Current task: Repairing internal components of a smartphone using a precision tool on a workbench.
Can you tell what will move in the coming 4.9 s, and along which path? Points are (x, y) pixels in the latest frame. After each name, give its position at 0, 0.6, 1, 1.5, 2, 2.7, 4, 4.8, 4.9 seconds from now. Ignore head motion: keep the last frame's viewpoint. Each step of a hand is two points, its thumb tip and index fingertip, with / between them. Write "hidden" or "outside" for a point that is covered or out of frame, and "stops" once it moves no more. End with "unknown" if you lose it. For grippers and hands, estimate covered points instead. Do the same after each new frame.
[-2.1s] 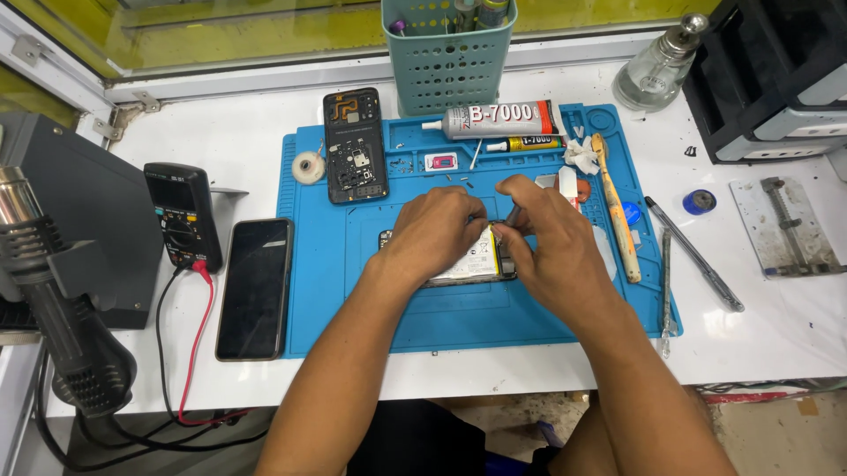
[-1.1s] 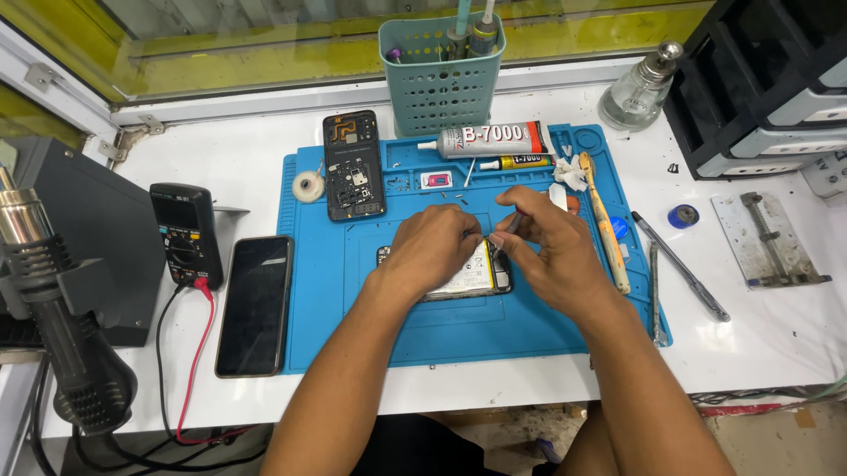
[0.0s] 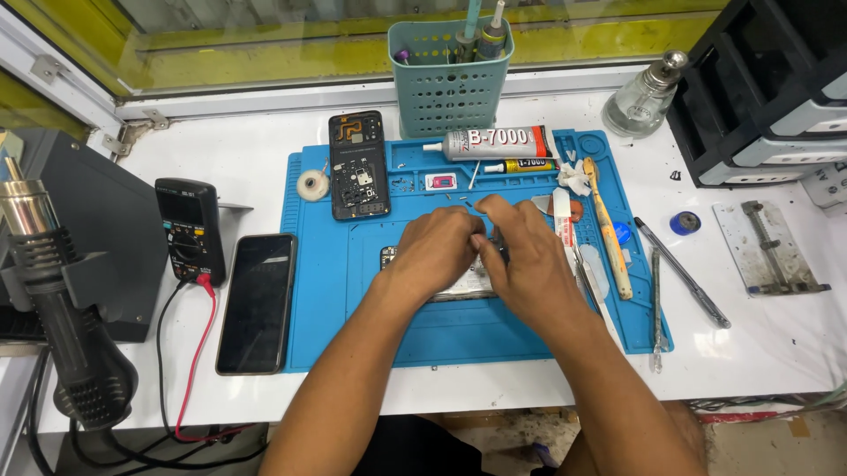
precision screwdriver with red cap: (499, 238) (508, 232) (511, 231) (513, 227) (511, 229) (520, 225) stops
right hand: (480, 241)/(479, 202) (499, 240)/(497, 202) (506, 235)/(501, 201) (499, 238)/(505, 192) (494, 242)/(500, 198) (506, 235)/(517, 191) (509, 241)/(505, 200) (511, 234)/(517, 190) (514, 239)/(511, 195)

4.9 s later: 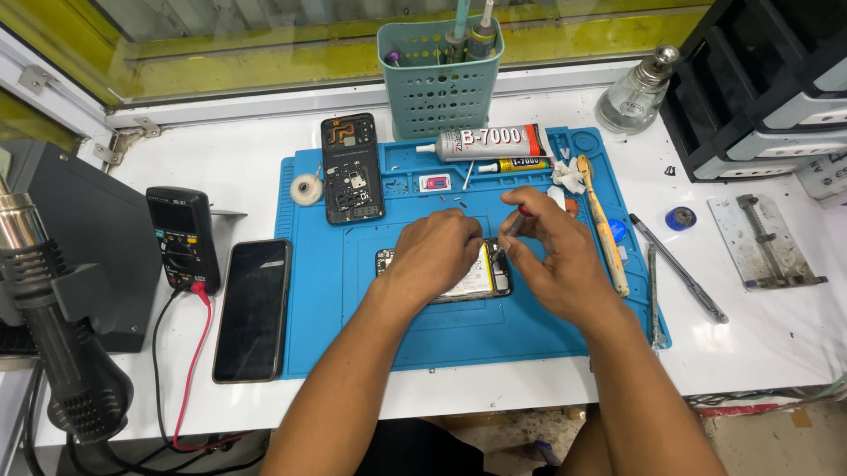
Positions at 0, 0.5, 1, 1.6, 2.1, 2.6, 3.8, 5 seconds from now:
left hand: (471, 243)/(471, 253) (473, 242)/(473, 254) (476, 241)/(473, 253) (476, 245)/(473, 252) (482, 253)/(479, 250) (486, 252)/(485, 247) (480, 261)/(483, 258) (482, 261)/(484, 259)
right hand: (508, 240)/(504, 196) (512, 243)/(505, 194) (502, 251)/(520, 185) (493, 249)/(511, 193) (498, 237)/(504, 193) (498, 243)/(508, 193) (504, 245)/(514, 190) (521, 238)/(534, 186)

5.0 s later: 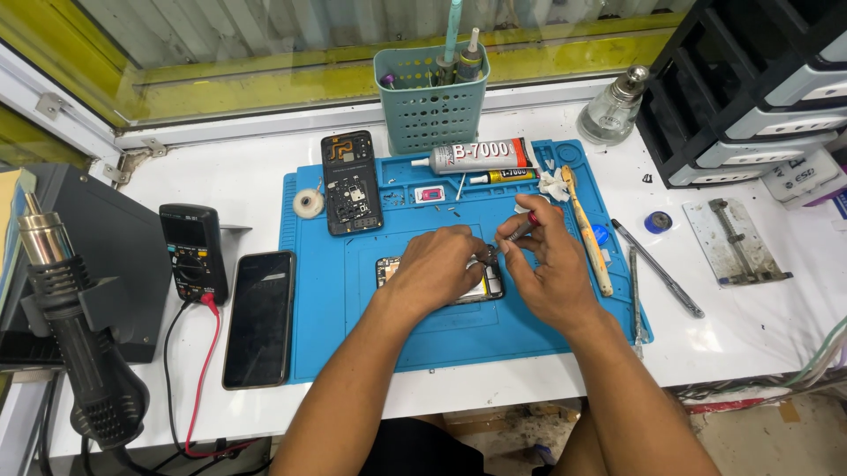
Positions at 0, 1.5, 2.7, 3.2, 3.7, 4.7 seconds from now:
left hand: (476, 266)/(478, 264) (440, 233)/(448, 232) (481, 272)/(488, 262) stops
right hand: (511, 244)/(521, 197) (522, 247)/(524, 198) (503, 253)/(503, 214) (507, 250)/(508, 214) (510, 251)/(514, 207) (506, 259)/(507, 212)

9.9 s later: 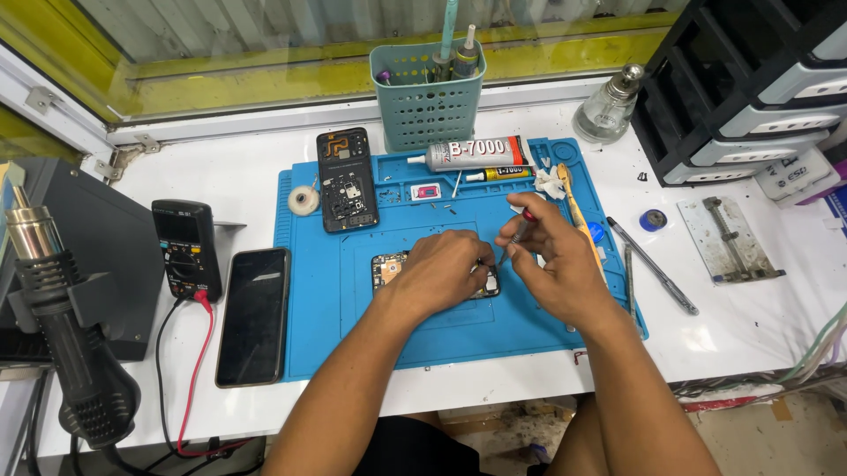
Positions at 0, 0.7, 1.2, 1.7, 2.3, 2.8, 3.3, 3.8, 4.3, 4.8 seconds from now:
precision screwdriver with red cap: (516, 237) (525, 232) (539, 224) (531, 230) (515, 238) (512, 239) (499, 248) (483, 264) (484, 258) (490, 255)
left hand: (480, 270)/(484, 272) (485, 271)/(488, 272) (431, 231)/(437, 233) (432, 230)/(438, 227) (471, 253)/(468, 245) (473, 263)/(469, 248) (473, 265)/(469, 250) (472, 265)/(463, 260) (475, 264)/(464, 258) (473, 264)/(467, 253)
right hand: (512, 248)/(508, 199) (521, 237)/(526, 187) (534, 229)/(552, 178) (522, 238)/(533, 186) (507, 260)/(505, 204) (503, 258)/(499, 206) (490, 265)/(482, 225) (485, 276)/(459, 238) (478, 279)/(466, 233) (483, 272)/(471, 231)

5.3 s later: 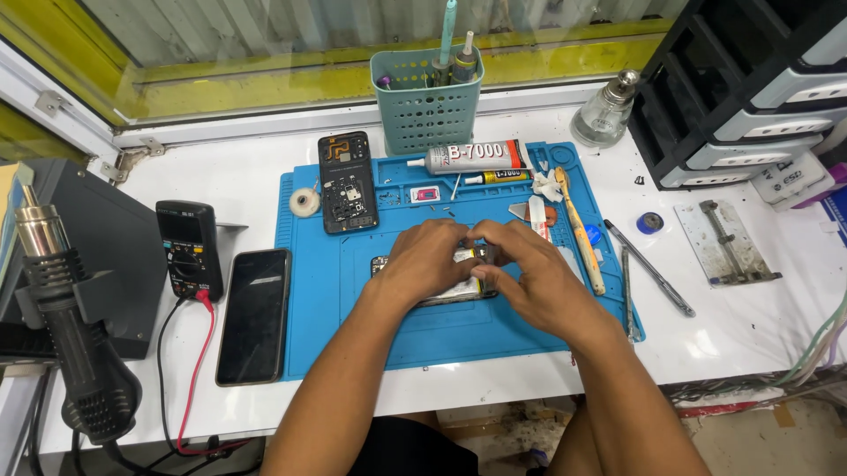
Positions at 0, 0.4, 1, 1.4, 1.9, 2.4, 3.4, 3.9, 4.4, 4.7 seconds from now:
precision screwdriver with red cap: (488, 253) (488, 258) (488, 257) (494, 254) (496, 256) (497, 251) (512, 243) (527, 235) stops
left hand: (472, 269)/(469, 254) (474, 266)/(467, 256) (473, 264)/(466, 253) (473, 264)/(472, 255) (477, 280)/(472, 279) (479, 295)/(473, 294) (480, 293)/(481, 295) (437, 230)/(440, 229) (433, 229)/(440, 230) (429, 228)/(439, 228)
right hand: (480, 269)/(467, 232) (481, 279)/(469, 239) (484, 271)/(471, 235) (490, 272)/(479, 233) (499, 271)/(479, 230) (497, 270)/(480, 229) (509, 262)/(502, 212) (523, 244)/(530, 193) stops

